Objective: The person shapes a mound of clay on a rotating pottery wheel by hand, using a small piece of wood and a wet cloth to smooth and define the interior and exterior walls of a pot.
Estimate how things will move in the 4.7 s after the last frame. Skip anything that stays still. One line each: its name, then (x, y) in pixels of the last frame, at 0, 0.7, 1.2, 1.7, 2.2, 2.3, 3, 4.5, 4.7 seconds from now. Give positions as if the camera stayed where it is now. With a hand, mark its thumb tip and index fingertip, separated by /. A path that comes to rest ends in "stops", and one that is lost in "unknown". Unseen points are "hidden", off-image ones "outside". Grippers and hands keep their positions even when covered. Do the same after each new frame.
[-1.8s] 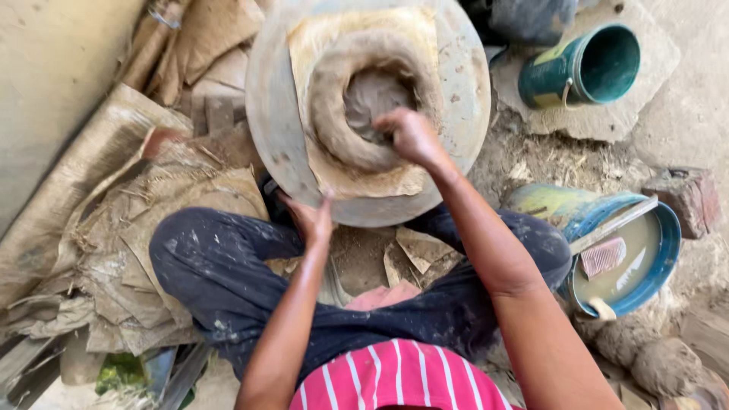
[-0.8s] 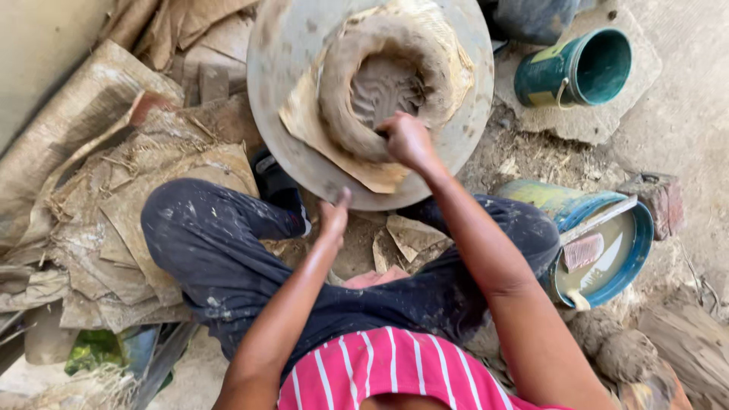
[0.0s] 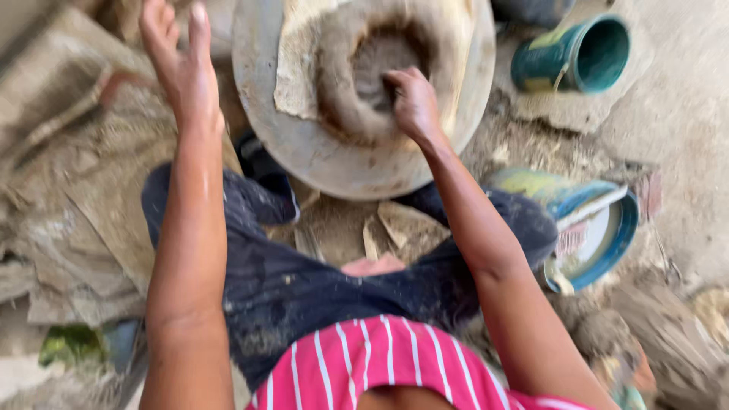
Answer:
round grey pottery wheel: (363, 68) (360, 59) (356, 72) (356, 77) (356, 81) (363, 64) (365, 60) (393, 66) (392, 77)
clay pot: (385, 68) (379, 56) (373, 72) (385, 57) (376, 79) (385, 61) (374, 58) (400, 72) (386, 85)
left hand: (198, 20)/outside (216, 24)/(199, 12) (220, 12)/outside unknown
right hand: (400, 91)/(387, 79) (384, 98)/(371, 88) (380, 111)/(367, 103) (381, 109)/(374, 102) (383, 114)/(360, 104) (373, 107)/(358, 95) (622, 242)/(654, 248) (361, 148)/(340, 103) (373, 40)/(374, 6)

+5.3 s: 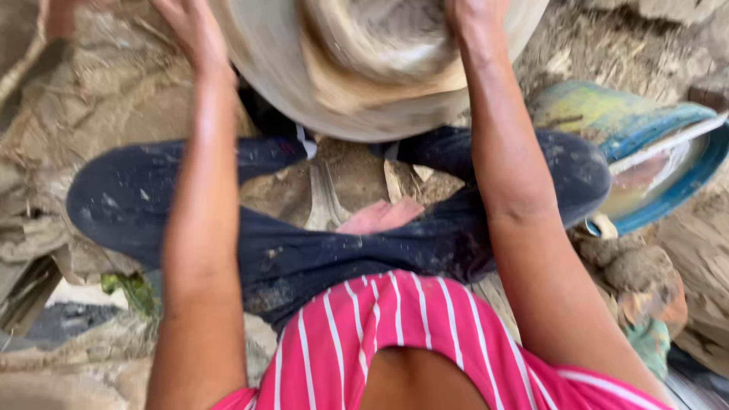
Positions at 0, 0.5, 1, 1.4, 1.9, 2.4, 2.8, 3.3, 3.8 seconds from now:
round grey pottery wheel: (376, 11) outside outside outside outside (370, 5) outside outside outside
clay pot: (388, 10) (389, 11) outside outside outside (387, 18) outside (398, 10) outside
left hand: (212, 11)/(171, 5) (266, 76)/(232, 81) (322, 117)/(292, 107) (322, 101)/(296, 92) (332, 132)/(318, 124) (332, 135)/(302, 123) (330, 139)/(312, 129) (279, 88)/(251, 91) (290, 104)/(273, 104)

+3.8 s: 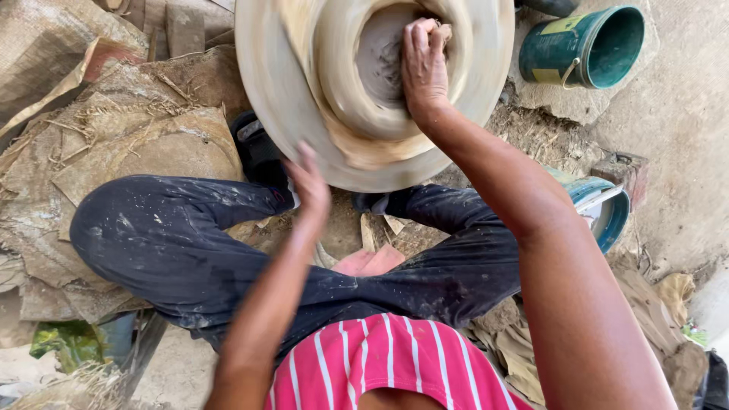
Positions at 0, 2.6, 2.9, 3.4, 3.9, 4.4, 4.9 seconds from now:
round grey pottery wheel: (374, 55) (447, 94) (437, 79) (538, 134) (538, 121) (525, 141) (525, 141)
clay pot: (394, 57) outside (366, 31) (389, 52) (415, 41) (498, 113) (498, 113)
left hand: (304, 144)/(283, 143) (240, 130)/(224, 120) (245, 14)/outside (383, 213)/(382, 197) (347, 200)/(342, 186) (301, 188)/(294, 173) (295, 191)/(287, 175)

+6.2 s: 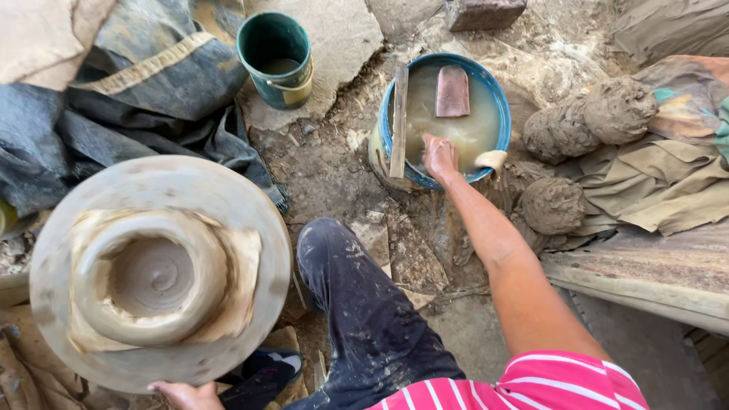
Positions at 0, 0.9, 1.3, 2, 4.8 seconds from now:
round grey pottery wheel: (161, 274) (148, 226) (134, 229) (176, 261) (176, 261)
clay pot: (151, 278) (138, 232) (159, 259) stops
wet beige cloth: (492, 161) (492, 161) (465, 131) (478, 121) (130, 271)
left hand: (136, 392)/(156, 363) (181, 317)/(179, 324) (187, 318)/(179, 329) (306, 162)/(282, 137) unknown
right hand: (427, 143)/(423, 146) (509, 116)/(483, 118) (484, 110)/(481, 102) (463, 82)/(465, 82) (194, 119)/(175, 111)

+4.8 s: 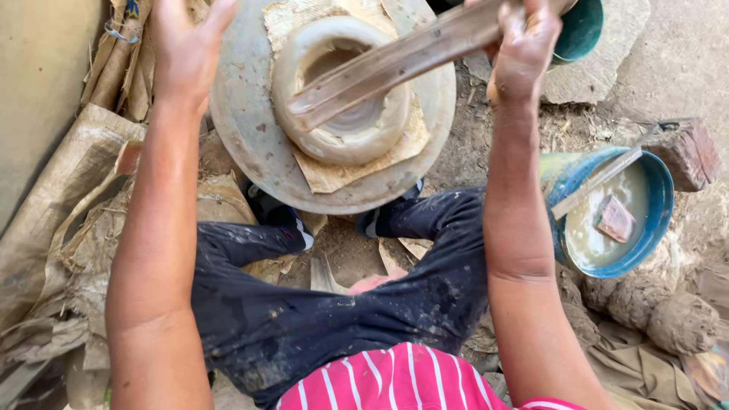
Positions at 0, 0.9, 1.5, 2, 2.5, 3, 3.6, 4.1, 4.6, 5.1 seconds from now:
round grey pottery wheel: (330, 91) (331, 79) (330, 79) (333, 73) (329, 84) (328, 86) (331, 83) (333, 79) (337, 86) (334, 88)
clay pot: (343, 90) (326, 43) (331, 47) (320, 39) (323, 50) (328, 65) (329, 61) stops
wet beige cloth: (410, 57) (355, 51) (354, 51) (351, 44) (356, 50) (360, 63) (364, 59) (363, 55) (368, 47) (368, 46)
right hand: (502, 12)/outside (348, 63)/outside (353, 53)/outside (353, 42)/outside (357, 50)/(375, 4) (363, 57)/(377, 13) (375, 45)/(378, 7) (370, 49)/(384, 19) (382, 37)/outside (382, 42)/(388, 15)

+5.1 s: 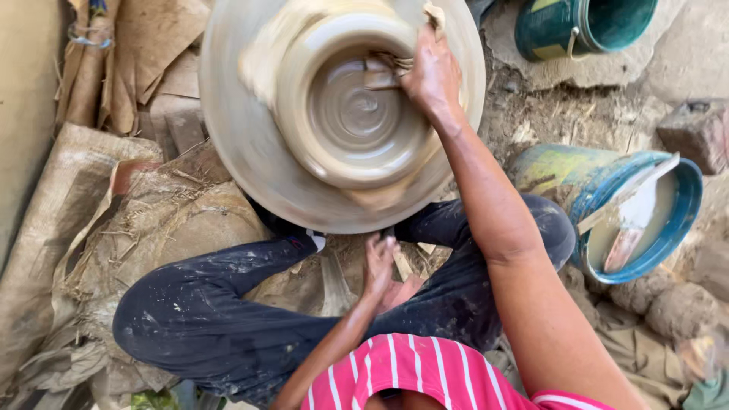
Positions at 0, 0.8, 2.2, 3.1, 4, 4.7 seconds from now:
round grey pottery wheel: (342, 96) (347, 96) (353, 96) (347, 102) (354, 94) (361, 82)
clay pot: (358, 100) (361, 100) (368, 106) (361, 112) (367, 103) (372, 93)
wet beige cloth: (392, 69) (401, 65) (413, 57) (419, 57) (431, 41) (442, 15)
left hand: (299, 215)/(295, 211) (276, 188)/(269, 175) (309, 205)/(301, 196) (328, 222)/(310, 211) (206, 92)/(176, 96) (376, 221)/(364, 211)
right hand: (408, 68)/(417, 39) (419, 68)/(429, 26) (418, 61)/(437, 9) (422, 50)/(431, 5) (434, 52)/(442, 11) (444, 36)/outside

